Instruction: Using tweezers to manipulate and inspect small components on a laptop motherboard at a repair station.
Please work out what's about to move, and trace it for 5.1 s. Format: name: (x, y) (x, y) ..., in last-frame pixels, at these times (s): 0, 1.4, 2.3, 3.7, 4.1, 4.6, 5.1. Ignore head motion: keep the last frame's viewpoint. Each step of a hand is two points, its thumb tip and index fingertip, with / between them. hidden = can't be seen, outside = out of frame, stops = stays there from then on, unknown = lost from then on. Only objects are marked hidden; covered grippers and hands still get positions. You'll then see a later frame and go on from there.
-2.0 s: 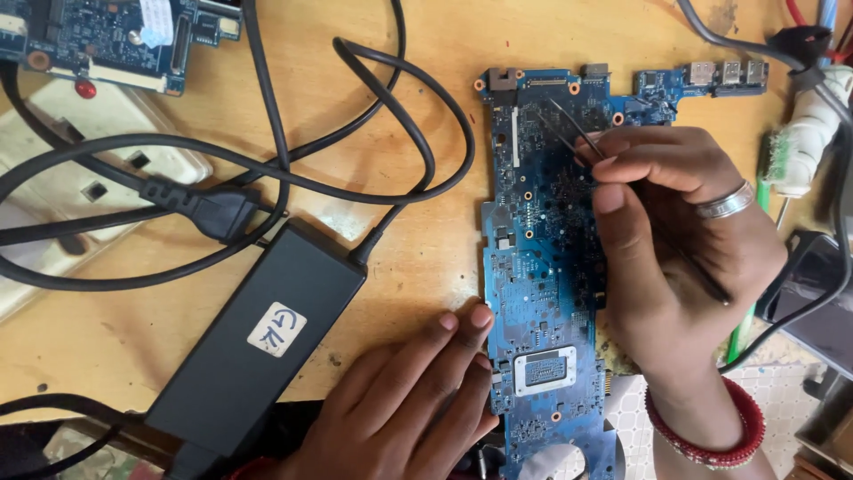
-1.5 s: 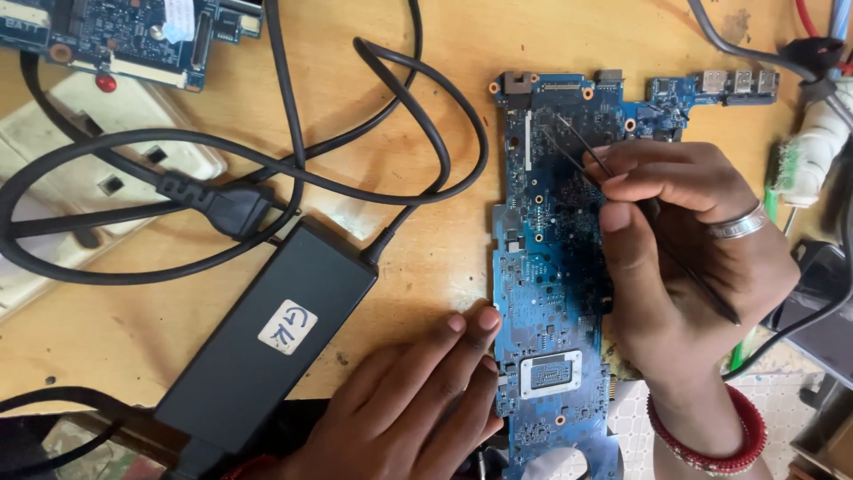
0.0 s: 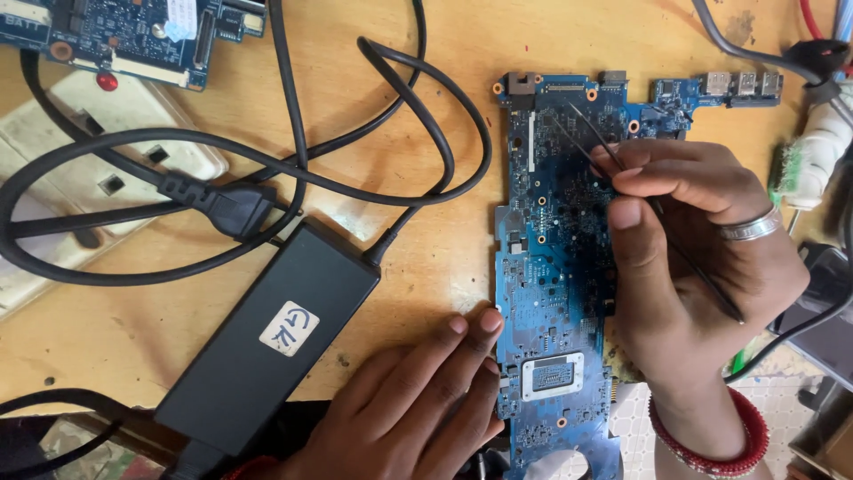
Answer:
black metal tweezers: (653, 215) (725, 193) (807, 200) (760, 206) (757, 207) (673, 241) (675, 260)
right hand: (626, 192)/(627, 185) (703, 158)/(735, 153) (774, 154)/(783, 149) (729, 161)/(720, 149) (730, 169)/(706, 148) (618, 207)/(613, 195) (605, 212)/(595, 218)

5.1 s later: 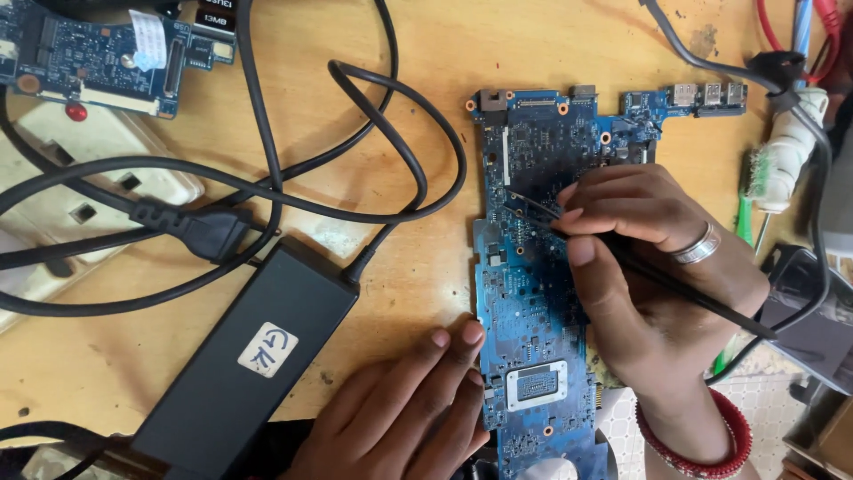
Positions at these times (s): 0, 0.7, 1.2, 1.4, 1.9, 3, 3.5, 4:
black metal tweezers: (641, 268) (639, 269) (666, 242) (658, 231) (632, 229) (637, 225) (636, 227) (629, 227)
right hand: (574, 223)/(565, 228) (577, 225)/(566, 229) (620, 200)/(631, 198) (607, 201)/(608, 187) (598, 200)/(589, 191) (602, 201)/(597, 186) (602, 198)/(593, 187) (589, 199)/(583, 190)

